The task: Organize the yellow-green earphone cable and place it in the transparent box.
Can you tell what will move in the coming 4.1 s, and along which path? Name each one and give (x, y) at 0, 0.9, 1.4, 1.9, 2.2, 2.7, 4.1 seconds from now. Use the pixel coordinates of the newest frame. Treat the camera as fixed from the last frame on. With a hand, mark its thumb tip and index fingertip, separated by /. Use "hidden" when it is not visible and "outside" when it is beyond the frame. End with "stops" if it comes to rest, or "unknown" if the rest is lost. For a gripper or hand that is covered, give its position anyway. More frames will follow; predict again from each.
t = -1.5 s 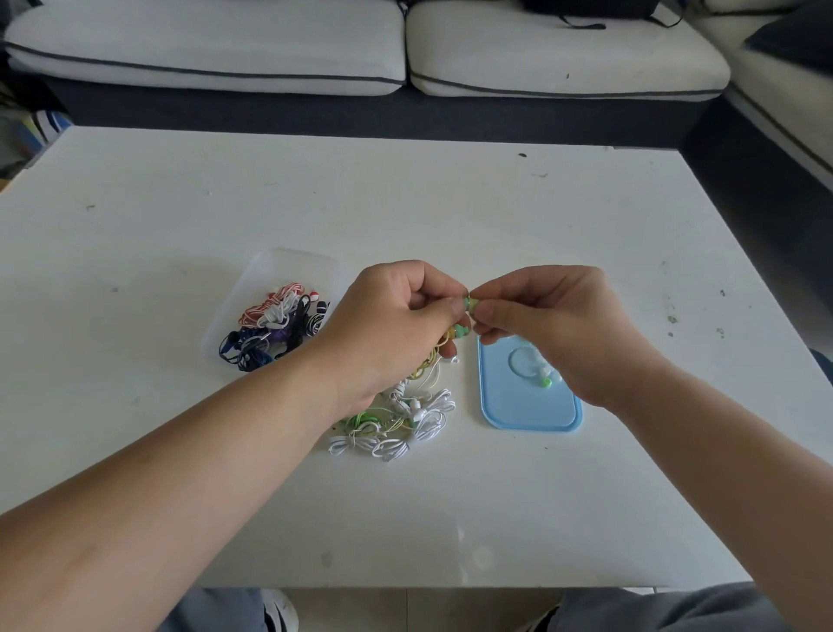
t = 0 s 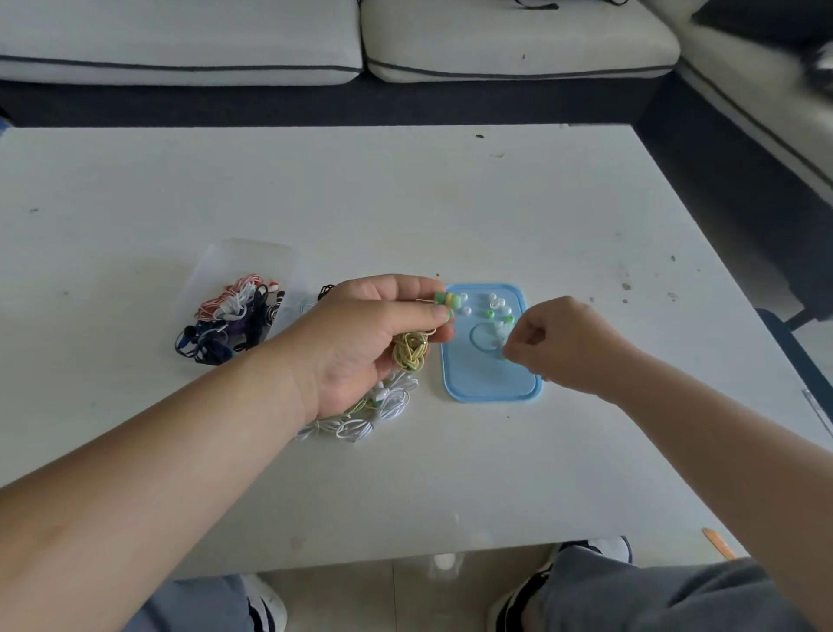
yellow-green earphones: (413, 347) (396, 328) (391, 325) (393, 330) (391, 337) (391, 326) (386, 319)
green ear tip: (457, 301) (436, 271) (436, 267) (439, 274) (439, 286) (428, 270) (418, 261)
green ear tip: hidden (450, 282) (445, 284) (446, 293) (447, 299) (443, 285) (429, 274)
left hand: (445, 316)/(449, 295) (429, 298)/(426, 260) (426, 292)/(425, 258) (428, 300)/(427, 266) (429, 310)/(431, 273) (423, 295)/(423, 263) (417, 283)/(411, 255)
right hand: (514, 349)/(520, 355) (461, 288)/(446, 295) (461, 285)/(439, 294) (458, 299)/(434, 301) (458, 305)/(440, 307) (461, 285)/(435, 290) (440, 286)/(432, 289)

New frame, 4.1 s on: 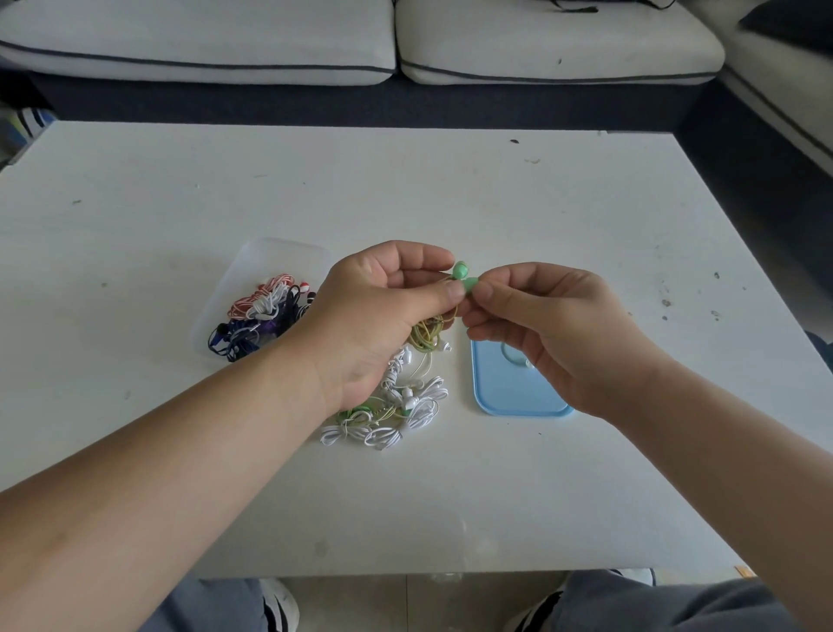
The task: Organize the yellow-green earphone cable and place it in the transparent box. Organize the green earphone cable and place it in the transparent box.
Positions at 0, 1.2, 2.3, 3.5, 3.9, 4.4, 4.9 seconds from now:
yellow-green earphones: (429, 330) (427, 337) (273, 328) (234, 347) stops
green earphones: (357, 414) (357, 414) (357, 414) (375, 366) (394, 325) (364, 318) (445, 310)
left hand: (459, 293)/(454, 264) (454, 300)/(448, 274) (254, 307)/(264, 293) (350, 378)/(364, 359) (403, 346)/(410, 312) (378, 314)/(406, 291) (425, 296)/(395, 304)
right hand: (483, 297)/(473, 300) (483, 302)/(472, 296) (317, 320)/(314, 321) (400, 400)/(418, 390) (415, 382)/(422, 331) (418, 341)/(405, 323) (427, 321)/(418, 331)

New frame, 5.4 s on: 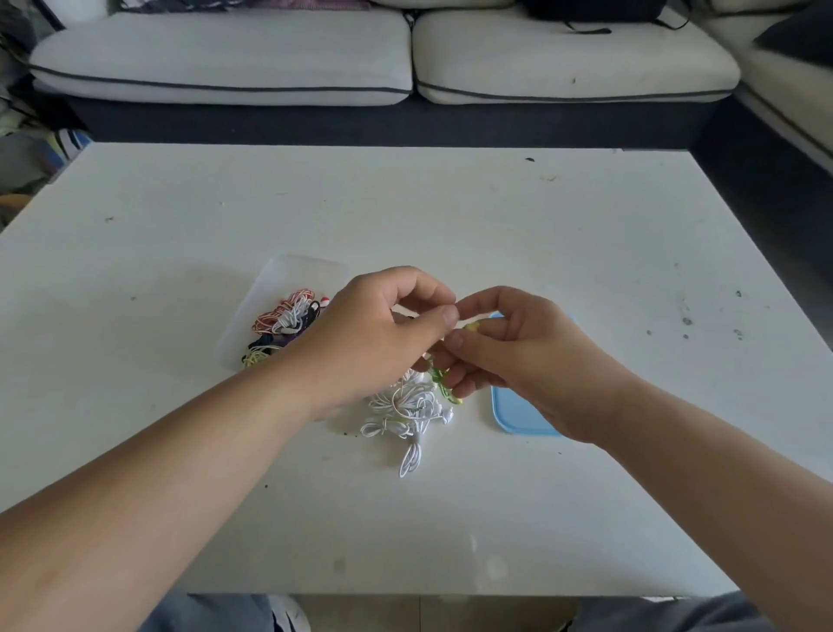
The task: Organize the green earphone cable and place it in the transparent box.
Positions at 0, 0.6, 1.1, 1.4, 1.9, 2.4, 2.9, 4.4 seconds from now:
green earphones: (441, 378) (429, 392) (452, 370) (444, 354) (452, 371) (516, 378) (506, 389) (461, 362)
left hand: (450, 314)/(456, 311) (450, 329)/(459, 316) (450, 313)/(454, 307) (440, 299)/(438, 295) (457, 303)/(463, 296) (530, 310)/(534, 299) (524, 331)/(536, 324) (482, 305)/(489, 294)
right hand: (448, 339)/(452, 331) (464, 342)/(450, 320) (473, 332)/(474, 298) (476, 326)/(473, 307) (474, 332)/(473, 323) (599, 314)/(592, 316) (587, 349)/(578, 359) (507, 334)/(506, 317)

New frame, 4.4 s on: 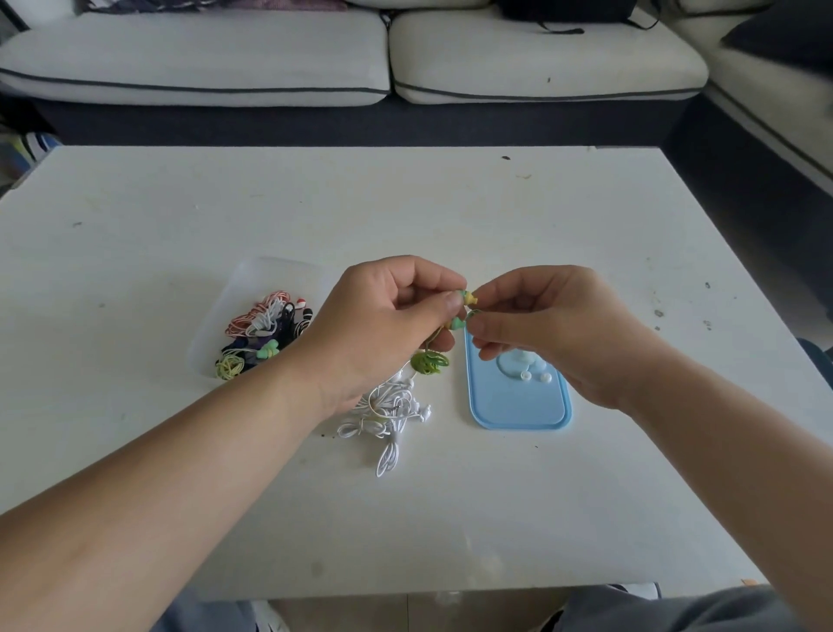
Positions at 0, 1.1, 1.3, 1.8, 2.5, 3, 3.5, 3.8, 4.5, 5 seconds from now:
green earphones: (429, 358) (426, 360) (427, 356) (434, 361) (431, 360) (434, 361) (431, 359) (434, 369) (429, 360) (416, 371)
green ear tip: hidden (473, 306) (474, 300) (479, 296) (478, 295) (478, 295) (471, 294) (479, 305) (463, 295) (451, 300)
left hand: (451, 302)/(457, 290) (446, 308)/(455, 298) (449, 302)/(455, 293) (450, 301)/(459, 291) (451, 298)/(457, 290) (452, 299)/(460, 292) (452, 296)/(458, 290) (455, 311)/(464, 305) (448, 299)/(454, 293) (433, 304)/(438, 300)
right hand: (476, 330)/(476, 312) (482, 318)/(477, 302) (487, 307)/(474, 297) (493, 304)/(467, 310) (492, 300)/(463, 299) (489, 304)/(465, 304) (485, 305)/(463, 303) (487, 315)/(465, 317) (476, 306)/(468, 303) (489, 287)/(483, 293)

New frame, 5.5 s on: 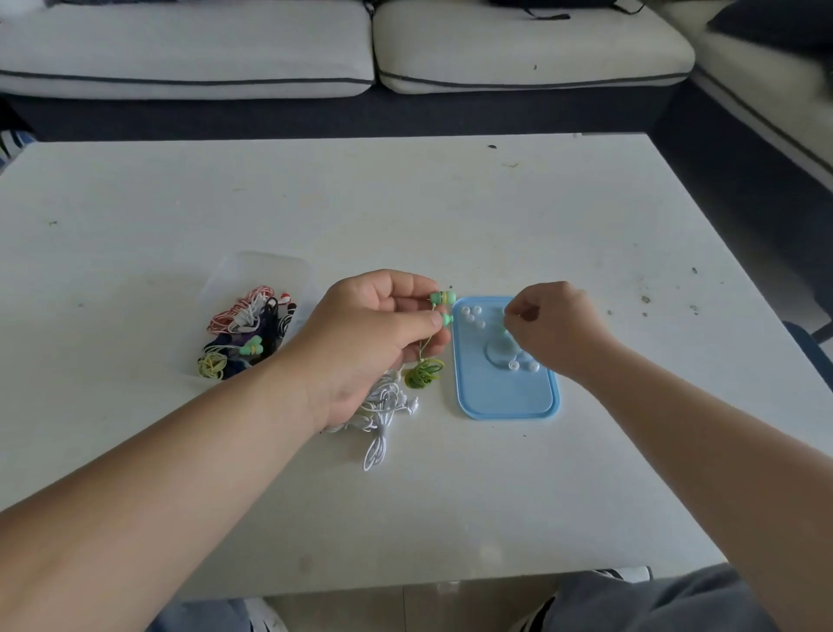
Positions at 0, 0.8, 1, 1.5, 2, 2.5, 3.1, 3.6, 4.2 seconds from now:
green earphones: (422, 371) (416, 361) (419, 341) (412, 342) (407, 340) (406, 338) (403, 346) (204, 339) hidden
green ear tip: (449, 298) (443, 286) (434, 272) (435, 265) (434, 267) (430, 266) (427, 268) (253, 239) hidden
green ear tip: hidden hidden (446, 287) (443, 277) (438, 281) (433, 279) (430, 283) (263, 252) hidden
left hand: (438, 325)/(437, 299) (429, 315)/(428, 286) (430, 301)/(423, 270) (428, 288)/(419, 260) (424, 291)/(416, 262) (422, 287)/(413, 261) (417, 291)/(408, 264) (243, 262)/(233, 232) (248, 332)/(258, 337)
right hand: (520, 317)/(510, 323) (494, 308)/(486, 310) (457, 293)/(451, 298) (455, 285)/(448, 290) (450, 287)/(440, 293) (444, 287)/(436, 291) (440, 281)/(424, 290) (303, 298)/(299, 308) (316, 316)/(314, 325)

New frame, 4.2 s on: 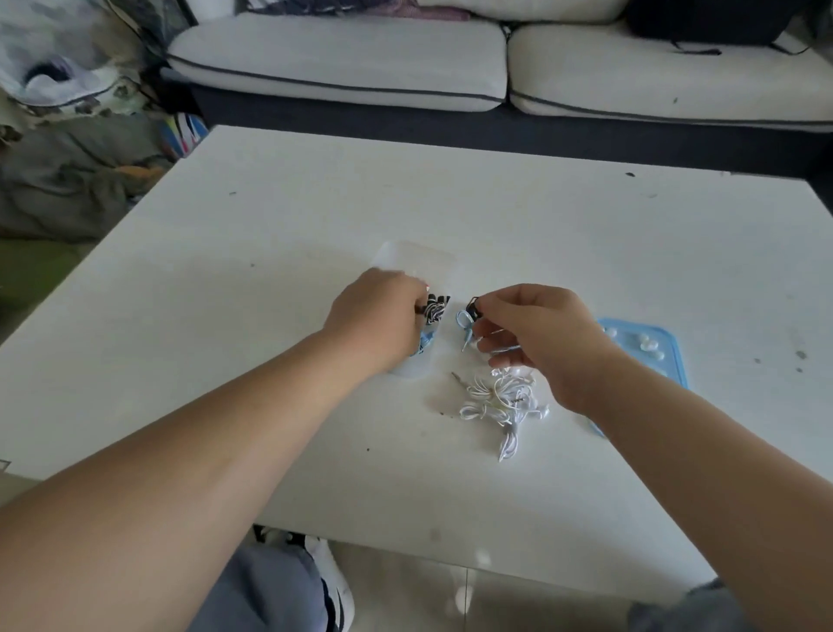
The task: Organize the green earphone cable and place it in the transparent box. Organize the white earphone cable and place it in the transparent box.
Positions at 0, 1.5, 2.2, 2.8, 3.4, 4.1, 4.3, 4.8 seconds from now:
white earphones: hidden (519, 331) (522, 295) (527, 266) (547, 313) (558, 305) (571, 303) (623, 338)
left hand: (409, 313)/(417, 319) (503, 368)/(509, 365) (520, 305)/(523, 301) (546, 281)/(530, 250) (598, 329)/(597, 314) (596, 299)/(601, 289) (613, 301)/(617, 292) (655, 335)/(661, 330)
right hand: (484, 309)/(478, 317) (550, 369)/(540, 365) (539, 360)/(526, 345) (561, 315)/(530, 323) (583, 339)/(571, 341) (609, 335)/(596, 331) (622, 328)/(612, 331) (718, 369)/(712, 378)

